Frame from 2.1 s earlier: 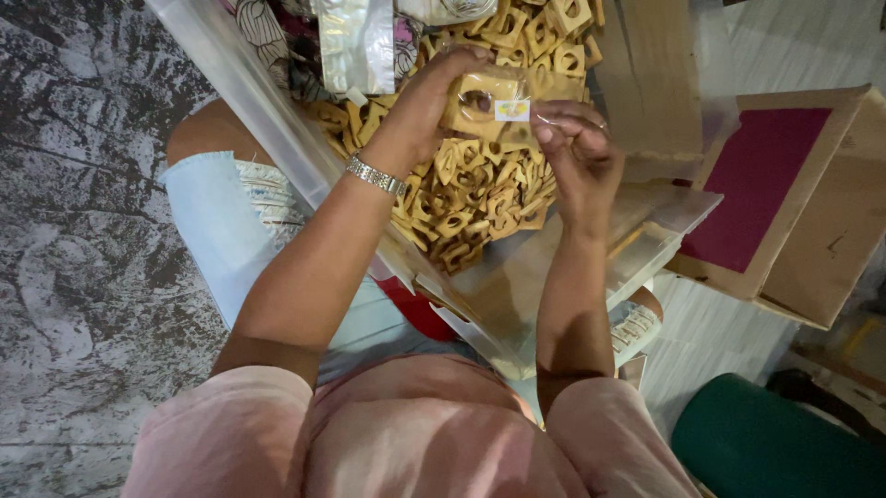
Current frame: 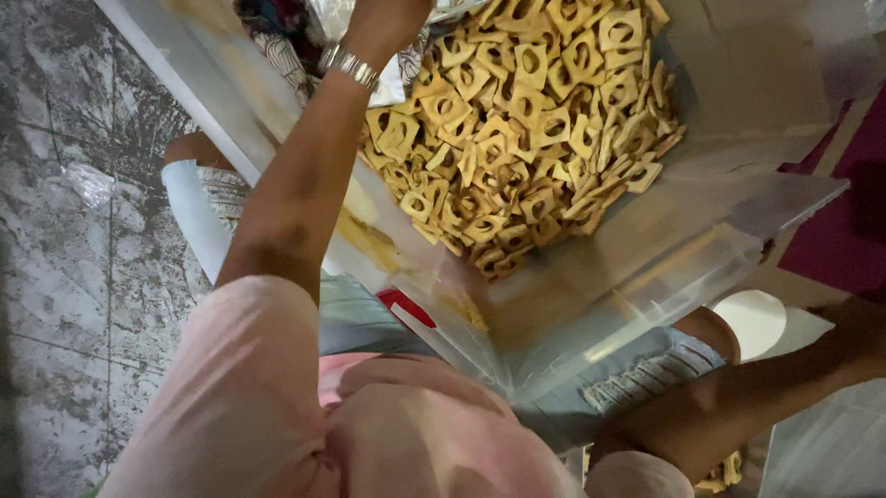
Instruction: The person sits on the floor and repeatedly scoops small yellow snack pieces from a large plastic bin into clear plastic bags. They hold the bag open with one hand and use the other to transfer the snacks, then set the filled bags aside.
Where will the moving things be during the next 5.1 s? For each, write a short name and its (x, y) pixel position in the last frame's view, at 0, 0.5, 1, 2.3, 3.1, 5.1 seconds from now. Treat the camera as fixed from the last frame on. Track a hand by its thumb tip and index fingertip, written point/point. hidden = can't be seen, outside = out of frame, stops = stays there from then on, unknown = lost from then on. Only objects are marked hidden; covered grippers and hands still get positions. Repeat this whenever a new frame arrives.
clear plastic bag: hidden hidden hidden (456, 308) (426, 355) hidden

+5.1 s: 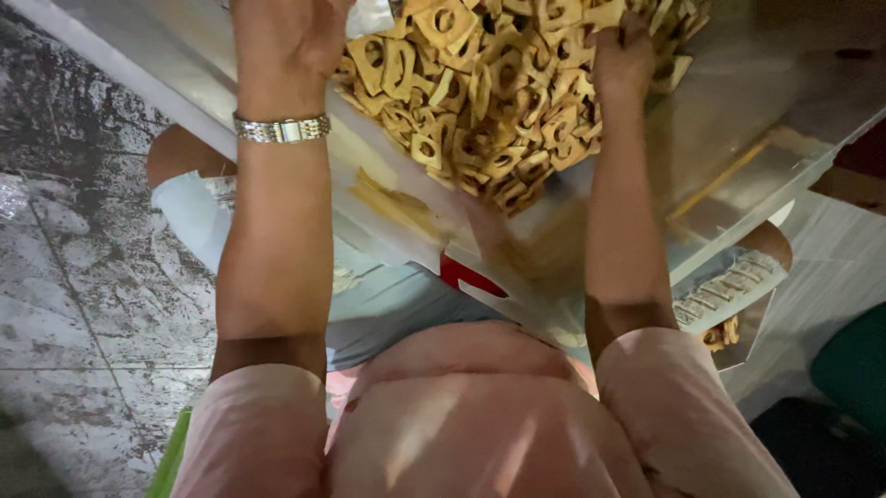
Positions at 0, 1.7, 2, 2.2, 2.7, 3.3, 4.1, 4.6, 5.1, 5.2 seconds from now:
clear plastic bag: hidden hidden hidden hidden (423, 6) (464, 53) (468, 49) (452, 25) outside outside
small stack of yellow square snacks: hidden (645, 28) (587, 22) (579, 22) (599, 8) (558, 58) (495, 68) (457, 40) (515, 5) (518, 4)
right hand: (605, 32)/(608, 37) (663, 33)/(663, 23) (601, 20)/(618, 20) (594, 21)/(606, 17) (611, 19)/(619, 16) (567, 92)/(592, 27) (531, 80)/(565, 7) (479, 91)/(533, 42) (546, 43)/(558, 11) (531, 52)/(547, 26)

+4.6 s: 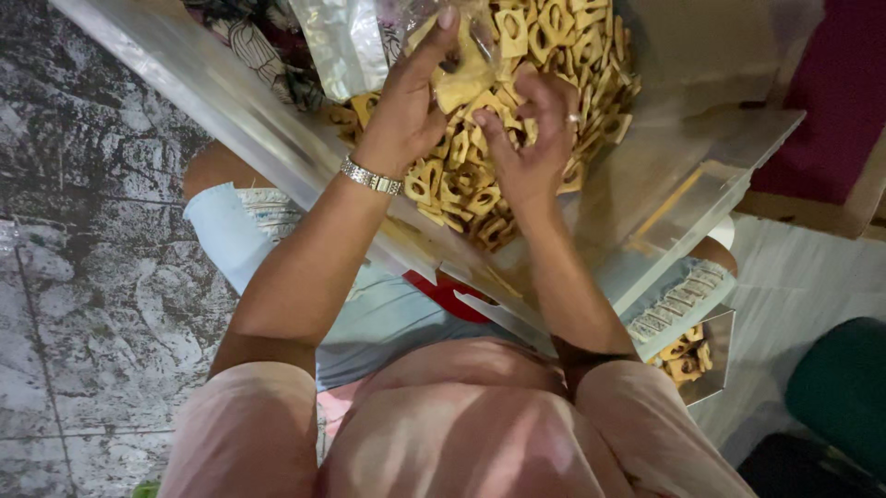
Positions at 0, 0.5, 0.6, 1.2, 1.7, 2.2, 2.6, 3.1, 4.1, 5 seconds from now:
clear plastic bag: (457, 58) (507, 44) (510, 43) (495, 46) (475, 99) (493, 92) (473, 48) (457, 47) (479, 56) (500, 79)
small stack of yellow square snacks: (460, 69) (501, 48) (504, 47) (487, 34) (461, 85) (493, 83) (594, 91) (557, 113) (594, 80) (508, 68)
left hand: (444, 28)/(470, 8) (517, 91)/(483, 63) (507, 84)/(486, 78) (503, 123)/(496, 113) (431, 25)/outside (475, 50)/(484, 13) (421, 13)/outside (384, 15)/(428, 7) (391, 14)/outside (424, 36)/(470, 9)
right hand: (476, 110)/(518, 69) (523, 78)/(533, 52) (513, 83)/(527, 60) (527, 71)/(529, 34) (488, 128)/(488, 88) (502, 103)/(517, 66) (596, 103)/(613, 77) (557, 131)/(587, 88) (626, 112)/(663, 73) (525, 101)/(536, 97)

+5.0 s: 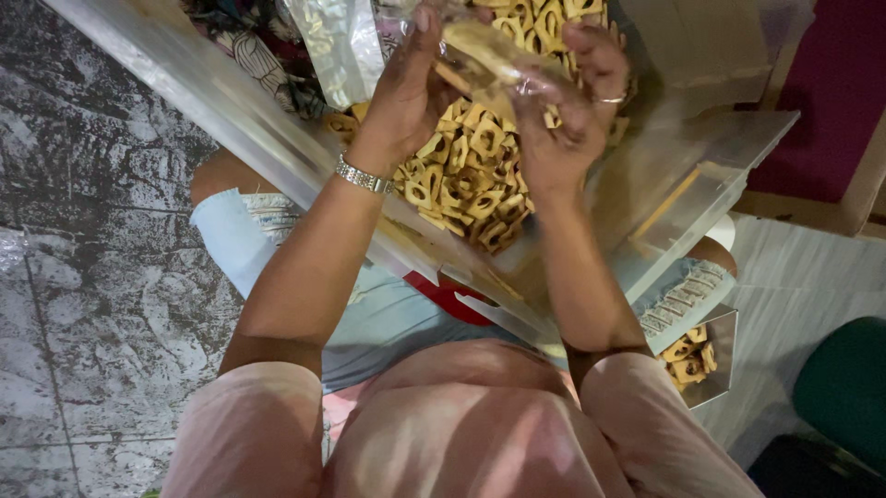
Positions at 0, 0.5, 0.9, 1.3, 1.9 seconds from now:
clear plastic bag: (491, 66) (479, 47) (490, 56) (468, 33) (454, 10)
small stack of yellow square snacks: (498, 54) (488, 32) (482, 47) (439, 24) (421, 4)
left hand: (418, 27)/(462, 4) (452, 31)/(475, 23) (422, 24)/(437, 15) (382, 10)/(408, 3) outside
right hand: (515, 86)/(525, 80) (512, 57)/(523, 33) (552, 44)/(566, 28) (445, 95)/(444, 73) (537, 46)/(553, 20)

